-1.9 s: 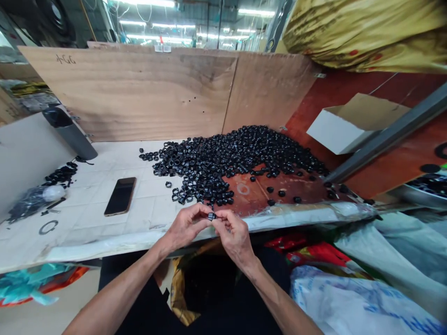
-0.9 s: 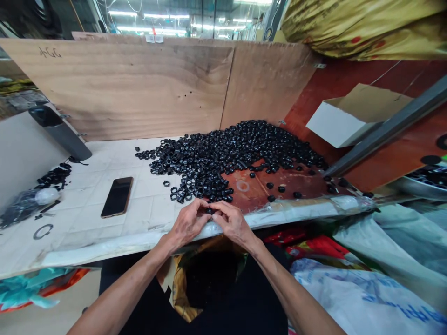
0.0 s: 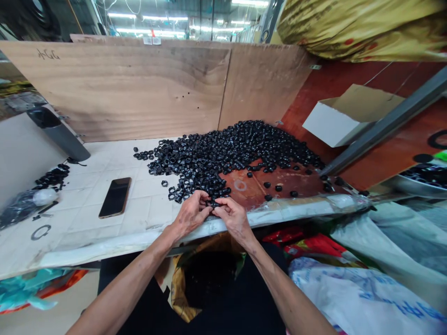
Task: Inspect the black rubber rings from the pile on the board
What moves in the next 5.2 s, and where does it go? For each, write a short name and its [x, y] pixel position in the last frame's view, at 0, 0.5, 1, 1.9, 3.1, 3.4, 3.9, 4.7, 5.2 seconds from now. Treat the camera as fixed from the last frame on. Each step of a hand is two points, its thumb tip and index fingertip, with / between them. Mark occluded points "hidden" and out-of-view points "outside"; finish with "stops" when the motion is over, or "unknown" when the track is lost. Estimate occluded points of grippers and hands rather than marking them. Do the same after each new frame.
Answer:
black rubber ring: [212, 205] [216, 205] [214, 204] [214, 203] [216, 203] [214, 202] [215, 203] [208, 245] hidden
left hand: [210, 209]/[210, 199] [215, 211]/[216, 202] [215, 210]/[215, 205] [215, 209]/[215, 204] [215, 208]/[215, 203] [215, 208]/[215, 203] [216, 209]/[215, 203] [207, 250]/[209, 242] [202, 206]/[202, 206]
right hand: [216, 208]/[215, 203] [219, 207]/[218, 203] [217, 206]/[214, 204] [219, 204]/[218, 199] [218, 205]/[217, 202] [219, 202]/[220, 213] [219, 207]/[221, 214] [212, 230]/[214, 237] [214, 204]/[213, 203]

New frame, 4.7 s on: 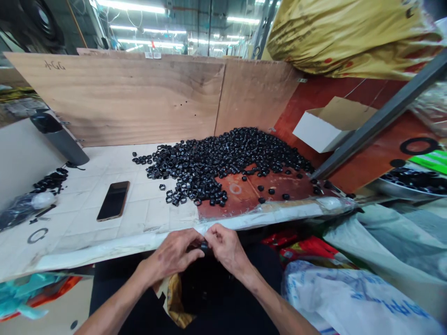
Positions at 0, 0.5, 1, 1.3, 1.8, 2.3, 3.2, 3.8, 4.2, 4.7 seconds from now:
black rubber ring: hidden hidden hidden hidden hidden hidden hidden hidden [229, 204] [213, 206]
left hand: [203, 250]/[205, 242] [199, 208]/[199, 208] [200, 211]/[201, 205] [202, 211]/[202, 205] [205, 209]/[206, 205] [205, 208]/[206, 204] [204, 208]/[206, 204] [205, 211]/[207, 208] [183, 210]/[179, 208] [189, 210]/[190, 203]
right hand: [208, 230]/[210, 238] [211, 206]/[210, 205] [203, 208]/[203, 204] [205, 207]/[204, 200] [205, 206]/[206, 204] [208, 206]/[207, 202] [209, 204]/[210, 215] [207, 210]/[206, 208] [225, 204]/[225, 199] [212, 208]/[209, 205]

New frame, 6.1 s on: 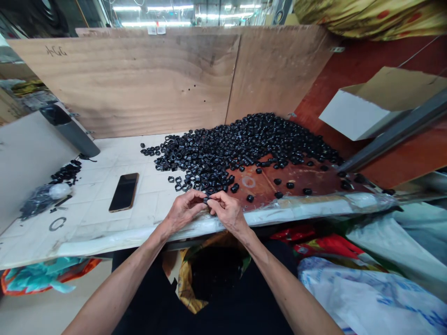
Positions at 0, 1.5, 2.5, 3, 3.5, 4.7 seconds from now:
black rubber ring: [206, 199] [205, 200] [204, 205] [209, 226] [215, 228] hidden
left hand: [206, 205]/[206, 199] [206, 205]/[204, 202] [207, 212]/[205, 209] [207, 230]/[211, 224] [215, 234]/[214, 229] [207, 201]/[211, 197]
right hand: [209, 201]/[209, 202] [207, 203]/[205, 200] [207, 207]/[206, 208] [214, 219]/[215, 230] [219, 232]/[216, 230] [227, 202]/[226, 199]

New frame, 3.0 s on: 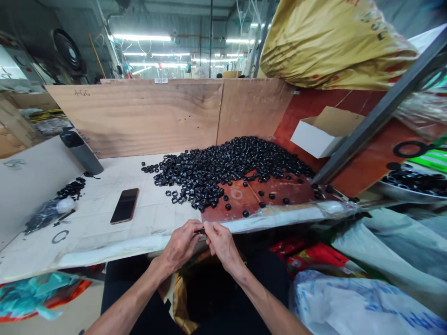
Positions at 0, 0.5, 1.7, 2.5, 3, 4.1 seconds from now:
black rubber ring: hidden hidden [220, 209] [207, 206] stops
left hand: [201, 235]/[204, 230] [207, 238]/[207, 235] [202, 212]/[205, 208] [207, 211]/[205, 205] [208, 212]/[207, 207] [209, 213]/[208, 207]
right hand: [206, 225]/[208, 236] [210, 236]/[208, 236] [219, 212]/[218, 210] [209, 209]/[208, 207] [209, 210]/[208, 209] [211, 208]/[210, 204]

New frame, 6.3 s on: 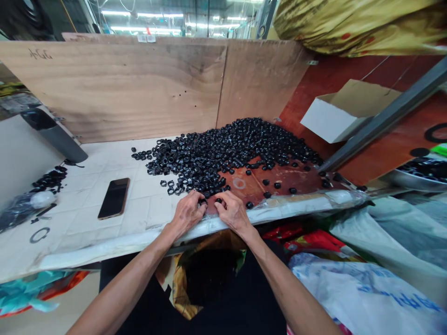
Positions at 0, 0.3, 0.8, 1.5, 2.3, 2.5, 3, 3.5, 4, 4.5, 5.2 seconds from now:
black rubber ring: [219, 200] [210, 201] [207, 200] [209, 200] [209, 200] [208, 199] [208, 200] [209, 214] hidden hidden hidden
black rubber ring: hidden hidden hidden hidden hidden hidden hidden hidden [247, 203] [213, 197] [212, 196]
left hand: [203, 205]/[205, 200] [202, 206]/[207, 199] [208, 206]/[203, 198] [208, 206]/[210, 200] [209, 206]/[208, 198] [209, 205]/[206, 198] [206, 206]/[206, 199] [209, 220]/[204, 210] [200, 200]/[202, 195] [201, 198]/[200, 198] [212, 202]/[209, 195]
right hand: [219, 203]/[213, 200] [215, 202]/[213, 200] [212, 201]/[209, 195] [212, 201]/[209, 199] [213, 200]/[215, 208] [212, 203]/[213, 201] [214, 199]/[210, 203] [213, 215]/[212, 217] [250, 205]/[244, 202] [216, 201]/[213, 196] [214, 200]/[214, 195]

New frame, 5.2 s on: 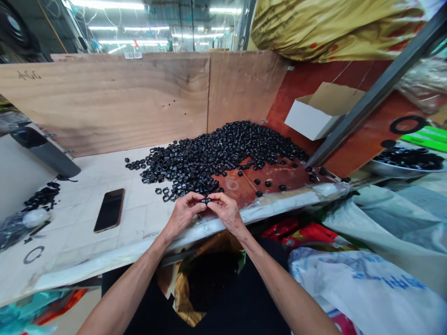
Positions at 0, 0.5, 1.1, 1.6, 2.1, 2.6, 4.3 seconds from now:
left hand: [207, 205]/[203, 200] [208, 208]/[205, 200] [209, 210]/[206, 202] [208, 210]/[205, 203] [208, 209]/[207, 202] [208, 209]/[205, 204] [170, 246]/[165, 229]
right hand: [209, 203]/[208, 199] [207, 202]/[208, 203] [212, 204]/[210, 200] [211, 206]/[209, 201] [212, 202]/[212, 211] [209, 206]/[208, 208] [227, 208]/[228, 206]

